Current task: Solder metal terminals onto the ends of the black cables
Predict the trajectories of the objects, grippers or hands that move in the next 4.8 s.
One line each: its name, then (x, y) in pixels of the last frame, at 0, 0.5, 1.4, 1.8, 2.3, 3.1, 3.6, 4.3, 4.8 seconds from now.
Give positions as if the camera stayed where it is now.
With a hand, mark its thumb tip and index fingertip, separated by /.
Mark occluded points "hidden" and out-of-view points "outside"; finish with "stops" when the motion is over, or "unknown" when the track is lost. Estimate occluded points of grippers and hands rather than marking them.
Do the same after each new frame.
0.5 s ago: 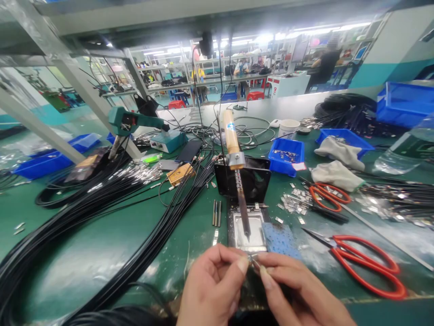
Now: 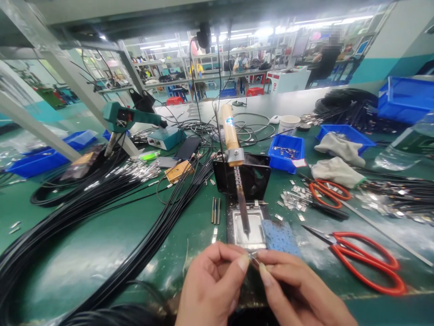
small silver metal terminal: hidden (254, 255) (252, 246) (251, 243) (251, 243) (252, 244) (258, 272) outside outside
black cable with metal tip: (248, 259) (249, 254) (248, 246) (247, 243) (247, 242) (248, 242) (252, 274) hidden hidden
left hand: (251, 254)/(244, 265) (253, 249)/(245, 262) (250, 240)/(246, 256) (249, 238)/(245, 253) (249, 237)/(244, 251) (249, 238)/(244, 252) (253, 271)/(247, 287) unknown

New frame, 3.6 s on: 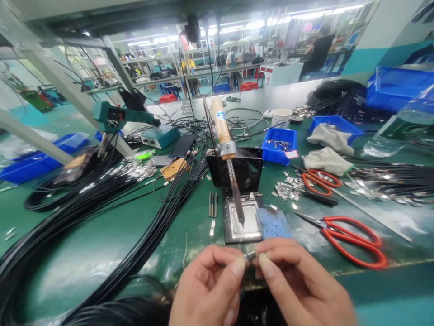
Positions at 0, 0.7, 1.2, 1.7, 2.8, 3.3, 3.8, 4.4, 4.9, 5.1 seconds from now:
small silver metal terminal: (252, 257) (257, 311) outside (264, 316) (255, 249) (247, 234) (246, 230) stops
black cable with metal tip: (245, 260) hidden hidden (257, 320) (250, 254) (244, 240) (243, 236) stops
right hand: (263, 263)/(262, 271) (253, 297)/(270, 320) (260, 314)/outside (267, 302)/(277, 323) (253, 236)/(261, 257) (249, 228)/(253, 242) (249, 226)/(252, 238) stops

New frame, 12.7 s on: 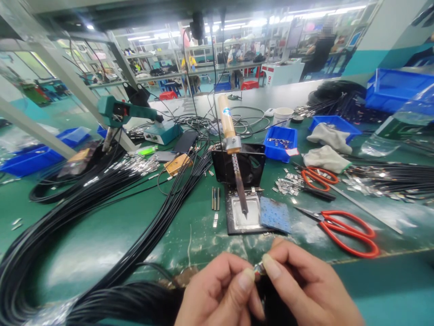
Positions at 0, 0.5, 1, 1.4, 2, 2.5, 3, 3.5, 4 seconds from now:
small silver metal terminal: (259, 267) (258, 267) (255, 252) (249, 228) (247, 222) stops
black cable with metal tip: hidden hidden (251, 254) (244, 230) (243, 225) stops
right hand: (263, 258)/(267, 286) (262, 260)/(262, 284) (258, 247)/(259, 273) (251, 224)/(252, 245) (251, 219)/(249, 237) (252, 218)/(250, 239) (252, 219)/(250, 239) (251, 218)/(252, 238) (251, 218)/(248, 238)

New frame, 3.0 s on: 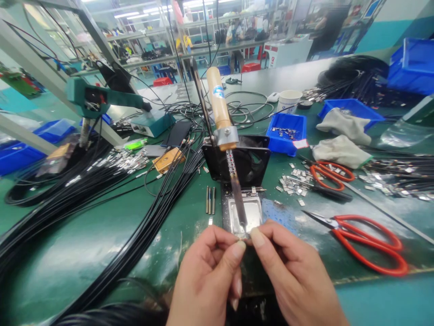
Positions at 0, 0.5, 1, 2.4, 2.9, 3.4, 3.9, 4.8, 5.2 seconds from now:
right hand: (252, 234)/(250, 256) (251, 235)/(253, 258) (251, 233)/(247, 255) (249, 228)/(252, 258) stops

